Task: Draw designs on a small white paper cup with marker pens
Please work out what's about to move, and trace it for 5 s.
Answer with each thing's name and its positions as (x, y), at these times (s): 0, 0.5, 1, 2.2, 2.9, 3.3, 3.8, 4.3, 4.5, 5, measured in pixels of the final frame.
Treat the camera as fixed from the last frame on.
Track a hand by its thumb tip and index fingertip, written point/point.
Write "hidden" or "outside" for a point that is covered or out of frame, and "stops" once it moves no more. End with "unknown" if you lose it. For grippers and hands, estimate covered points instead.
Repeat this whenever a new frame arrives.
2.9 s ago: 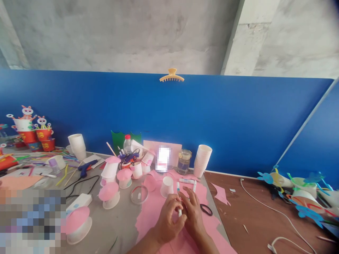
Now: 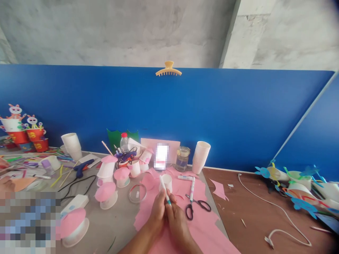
white marker pen with teal band: (165, 191) (165, 190) (166, 190) (152, 180) (168, 194) (176, 204) (194, 193) (194, 191) (190, 194) (186, 193)
small white paper cup: (167, 182) (167, 182) (167, 182) (167, 182) (167, 182) (167, 182) (167, 182) (167, 184) (168, 185) (172, 189)
small white marker cap: hidden hidden hidden (169, 215) (181, 201) (183, 205) (185, 210) (185, 210) (185, 210) hidden
left hand: (165, 187)/(170, 196) (165, 188)/(168, 195) (165, 186)/(169, 195) (154, 178)/(155, 183) (168, 189)/(173, 199) (179, 198)/(181, 216) (159, 182)/(158, 185) (168, 193)/(160, 176) (170, 193)/(162, 176) (170, 192)/(169, 181)
right hand: (165, 201)/(161, 199) (171, 200)/(173, 218) (167, 206)/(167, 220) (169, 214)/(172, 218) (180, 198)/(178, 195) (180, 195)/(177, 203) (197, 188)/(200, 198) (194, 189)/(190, 184) (187, 192)/(185, 186) (180, 198)/(180, 187)

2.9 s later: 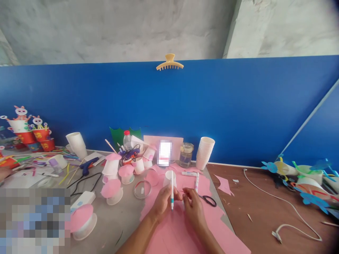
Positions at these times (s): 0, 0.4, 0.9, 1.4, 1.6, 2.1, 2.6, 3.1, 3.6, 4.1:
white marker pen with teal band: (172, 190) (181, 200) (199, 188) (199, 187) (195, 189) (191, 189) (194, 193) (193, 196) (190, 203) (190, 209)
small white paper cup: (169, 179) (169, 179) (169, 179) (171, 180) (172, 182) (176, 185) stops
small white marker cap: (186, 197) (188, 201) (190, 206) (190, 206) (190, 206) hidden hidden hidden hidden hidden
left hand: (172, 185)/(178, 195) (183, 194)/(186, 211) (163, 178)/(162, 182) (172, 189)/(164, 173) (174, 189)/(165, 173) (174, 188)/(173, 177) (178, 192)/(174, 179) (178, 190)/(173, 177) (179, 191)/(175, 181) (178, 192)/(175, 180)
right hand: (185, 194)/(182, 191) (184, 191)/(181, 199) (202, 184)/(205, 193) (198, 185)/(194, 180) (192, 188)/(189, 181) (185, 194)/(185, 183) (190, 195)/(187, 187) (191, 196)/(188, 190) (186, 200)/(184, 191) (184, 199)/(182, 196)

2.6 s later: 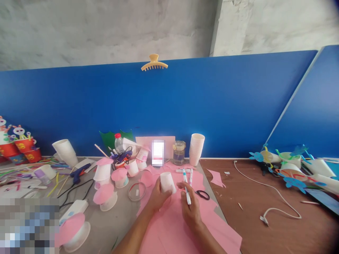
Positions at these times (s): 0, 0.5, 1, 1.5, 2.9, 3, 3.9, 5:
white marker pen with teal band: (187, 189) (186, 192) (182, 200) (184, 206) stops
right hand: (183, 192)/(180, 184) (184, 193)/(180, 187) (179, 198)/(177, 189) (177, 196)/(175, 193) stops

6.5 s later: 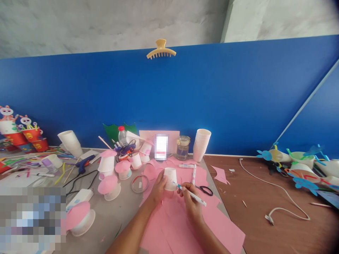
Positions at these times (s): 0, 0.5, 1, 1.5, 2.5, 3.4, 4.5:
white marker pen with teal band: (191, 194) (190, 194) (190, 193) (191, 195) (188, 200) (184, 204) (185, 204)
right hand: (183, 186)/(181, 189) (182, 186)/(180, 189) (183, 186)/(180, 189) (185, 186)/(181, 184) (180, 190)/(179, 187) (176, 193)/(173, 191) (177, 193)/(174, 192)

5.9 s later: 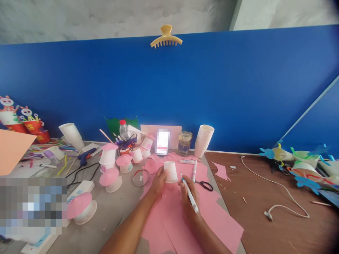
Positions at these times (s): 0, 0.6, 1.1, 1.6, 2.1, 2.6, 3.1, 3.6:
white marker pen with teal band: (190, 194) (184, 192) (183, 193) (188, 194) (188, 193) (186, 194) (186, 194) (189, 191)
right hand: (183, 183)/(181, 177) (179, 186)/(178, 177) (178, 188)/(177, 177) (182, 186)/(180, 177) (182, 185)/(181, 179) (179, 187)/(177, 181) (179, 187)/(177, 181) (183, 183)/(181, 179)

